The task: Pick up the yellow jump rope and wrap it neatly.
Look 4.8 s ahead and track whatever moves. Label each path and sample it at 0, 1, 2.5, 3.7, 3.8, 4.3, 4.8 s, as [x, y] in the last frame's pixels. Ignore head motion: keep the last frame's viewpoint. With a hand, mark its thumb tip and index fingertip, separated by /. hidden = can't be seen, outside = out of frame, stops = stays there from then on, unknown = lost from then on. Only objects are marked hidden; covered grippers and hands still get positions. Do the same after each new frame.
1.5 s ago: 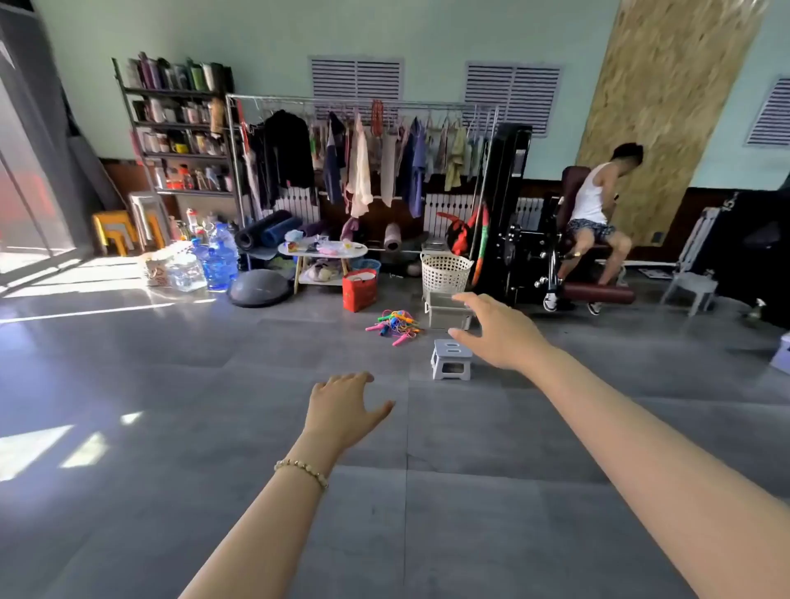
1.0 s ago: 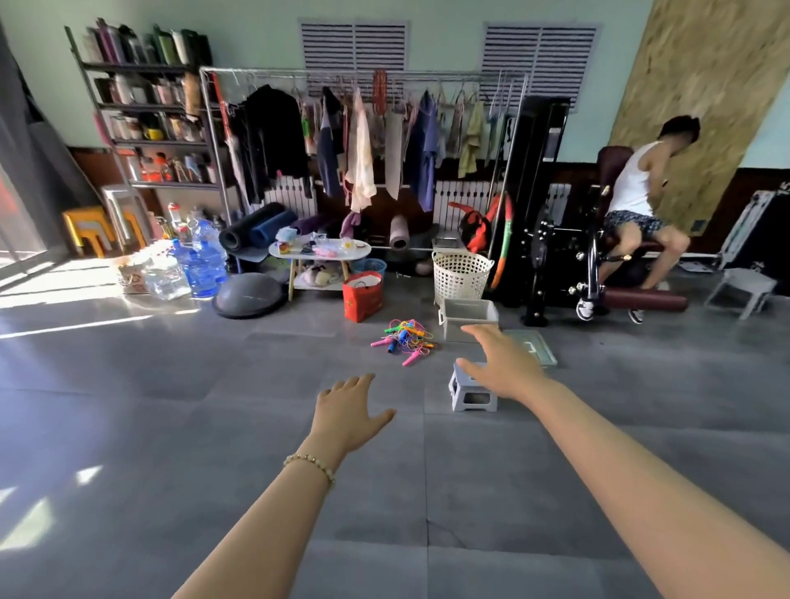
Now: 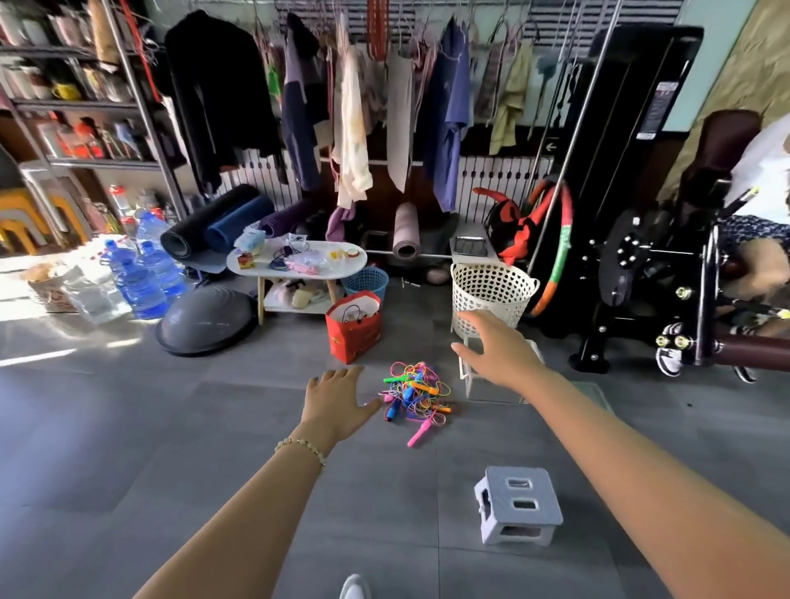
yellow jump rope with orange handles: [425, 390] [425, 390] [430, 390] [418, 330] [420, 323] [437, 297] [456, 307]
left hand: [383, 394]/[361, 362] [424, 246]/[412, 238] [429, 378]/[426, 383] [423, 327]/[426, 331] [427, 321]/[430, 322] [442, 290]/[445, 290] [466, 300]/[466, 298]
right hand: [454, 341]/[458, 309] [464, 232]/[466, 220] [432, 392]/[430, 389] [420, 320]/[422, 326] [424, 308]/[427, 316] [458, 301]/[455, 305] [467, 313]/[461, 317]

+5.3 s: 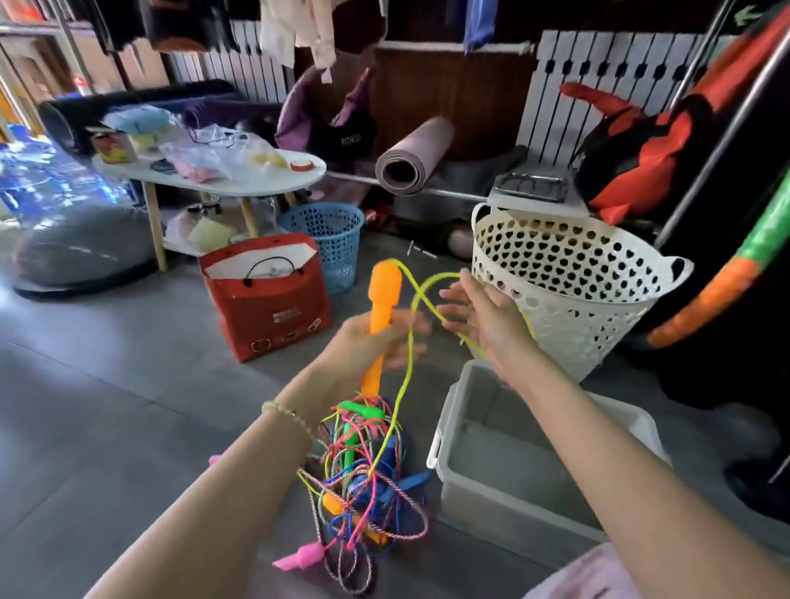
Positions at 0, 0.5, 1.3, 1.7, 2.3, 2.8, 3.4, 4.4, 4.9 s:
yellow jump rope with orange handles: [385, 327] [359, 330] [362, 346] [349, 321] [386, 341] [359, 345] [343, 320] [384, 369] [352, 341]
tangled bunch of multicolored jump ropes: [360, 488] [360, 488] [360, 488] [360, 488] [360, 488] [360, 488] [360, 488] [369, 483] [354, 456]
left hand: [410, 319]/[423, 316] [381, 304]/[403, 308] [390, 334]/[407, 330] [378, 293]/[383, 292] [415, 355]/[420, 358] [386, 334]/[397, 335] [355, 275]/[372, 273] [411, 370]/[422, 377] [380, 316]/[388, 318]
right hand: [457, 275]/[445, 289] [414, 313]/[403, 316] [427, 293]/[418, 293] [402, 332]/[381, 346] [441, 281]/[430, 280] [411, 306]/[399, 310] [372, 367]/[363, 375] [425, 298]/[409, 301] [371, 383]/[378, 369]

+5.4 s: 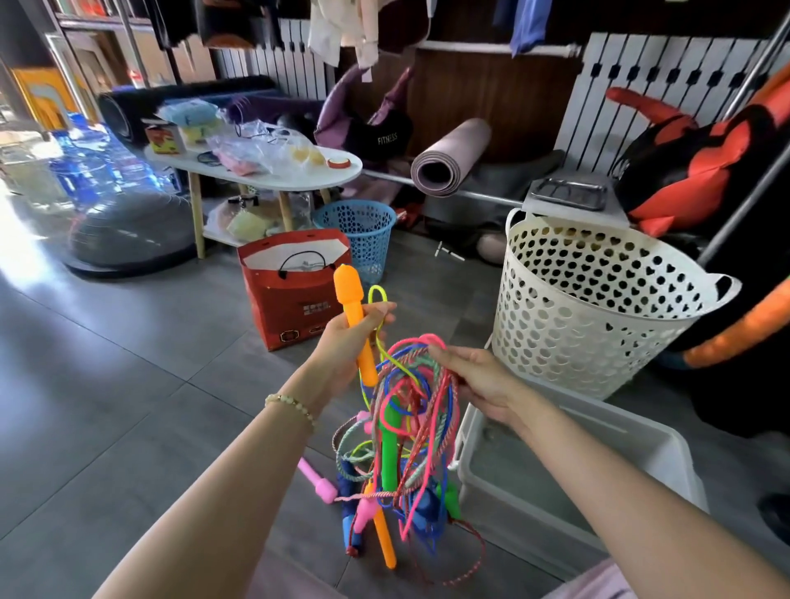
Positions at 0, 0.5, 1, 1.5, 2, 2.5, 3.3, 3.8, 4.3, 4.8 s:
yellow jump rope with orange handles: [364, 340] [377, 326] [408, 347] [373, 344] [345, 329] [373, 324] [357, 325] [361, 326] [360, 327] [372, 321]
tangled bunch of multicolored jump ropes: [397, 442] [404, 484] [403, 478] [402, 453] [396, 447] [395, 450] [391, 455] [391, 458] stops
left hand: [384, 309]/[397, 307] [403, 297]/[415, 299] [426, 372]/[424, 369] [411, 332]/[409, 340] [372, 303]/[371, 311] [409, 306]/[406, 315] [386, 298]/[382, 307] [390, 295]/[388, 302] [385, 295]/[386, 302] [405, 302]/[403, 307]
right hand: [425, 350]/[417, 359] [405, 377]/[395, 371] [439, 305]/[434, 306] [414, 352]/[433, 353] [430, 359]/[451, 344] [403, 347]/[410, 342] [392, 376]/[413, 364] [384, 388]/[408, 385] [380, 375]/[402, 363] [409, 351]/[406, 343]

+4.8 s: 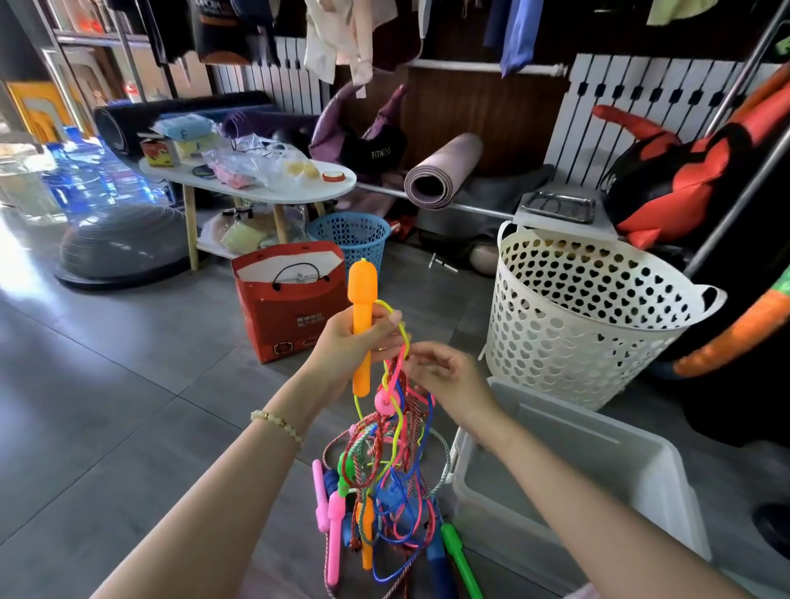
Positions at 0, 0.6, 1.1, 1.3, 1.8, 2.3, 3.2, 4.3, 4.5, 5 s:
yellow jump rope with orange handles: [365, 333] [386, 340] [361, 352] [386, 356] [362, 331] [368, 353] [383, 369] [417, 378] [427, 398] [384, 333]
tangled bunch of multicolored jump ropes: [388, 475] [392, 460] [372, 492] [373, 517] stops
left hand: [398, 315]/[396, 320] [412, 354]/[375, 367] [360, 329]/[353, 356] [401, 346]/[384, 371] [389, 289]/[396, 300] [395, 319]/[408, 322] [413, 356]/[425, 371] [436, 367]/[444, 373] [450, 378]/[453, 387] [394, 312]/[414, 315]
right hand: [402, 364]/[399, 355] [420, 317]/[425, 324] [481, 291]/[478, 295] [446, 291]/[446, 295] [394, 404]/[383, 403] [431, 337]/[423, 341] [441, 299]/[431, 304] [461, 297]/[457, 293] [468, 297]/[457, 293] [396, 362]/[390, 364]

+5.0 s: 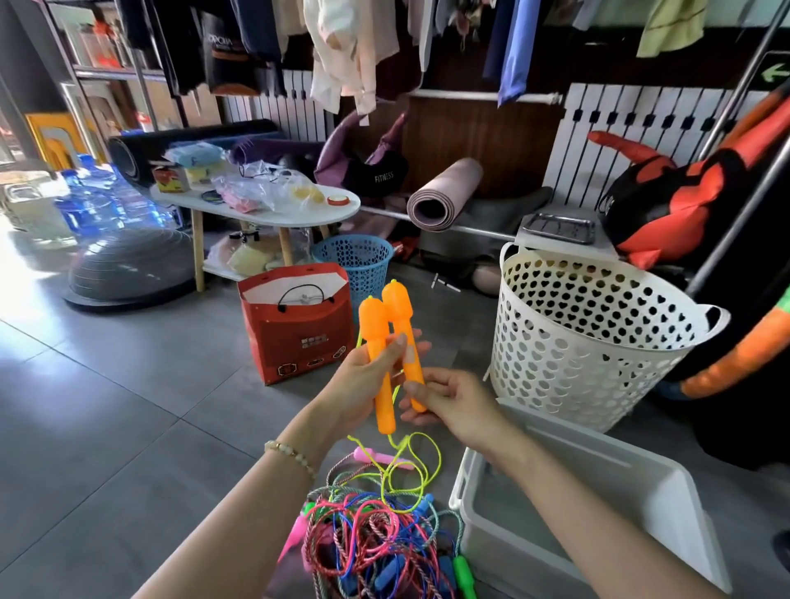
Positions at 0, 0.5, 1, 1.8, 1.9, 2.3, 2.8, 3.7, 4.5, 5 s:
yellow jump rope with orange handles: [391, 356] [427, 408] [416, 409] [441, 389] [443, 394] [457, 381] [506, 370] [484, 363] [425, 329] [438, 357]
left hand: [401, 335]/[421, 337] [446, 401]/[462, 401] [447, 408]/[455, 410] [462, 408]/[457, 382] [465, 410]/[465, 397] [472, 395]/[468, 406] [522, 397]/[510, 400] [491, 378]/[490, 399] [433, 329]/[444, 343] [439, 367]/[435, 389]
right hand: [403, 385]/[398, 387] [409, 376]/[415, 321] [401, 374]/[409, 327] [427, 357]/[449, 318] [428, 359]/[450, 320] [450, 343]/[465, 303] [498, 330]/[514, 294] [479, 326]/[497, 290] [450, 373]/[450, 360] [466, 360]/[474, 360]

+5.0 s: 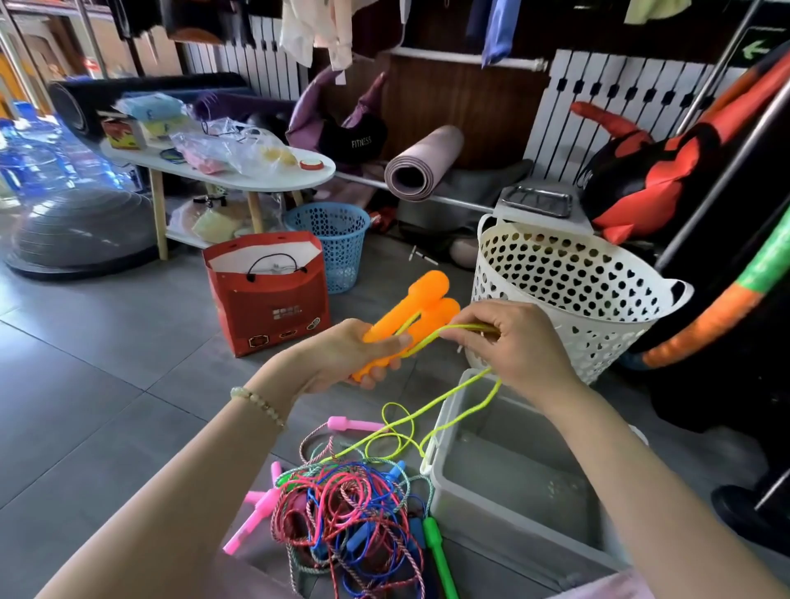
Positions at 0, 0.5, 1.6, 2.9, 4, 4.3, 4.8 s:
yellow jump rope with orange handles: [410, 327] [430, 398] [430, 343] [332, 276] [485, 123] [624, 292] [597, 329]
left hand: [411, 338]/[406, 360] [430, 403]/[384, 411] [424, 341]/[415, 391] [326, 254]/[334, 290] [471, 98]/[463, 178] [628, 262]/[591, 327] [593, 308]/[572, 352]
right hand: [438, 330]/[447, 331] [412, 383]/[432, 371] [468, 290]/[449, 359] [404, 395]/[418, 419] [751, 83]/[750, 123] [682, 446]/[682, 400] [612, 387]/[604, 404]

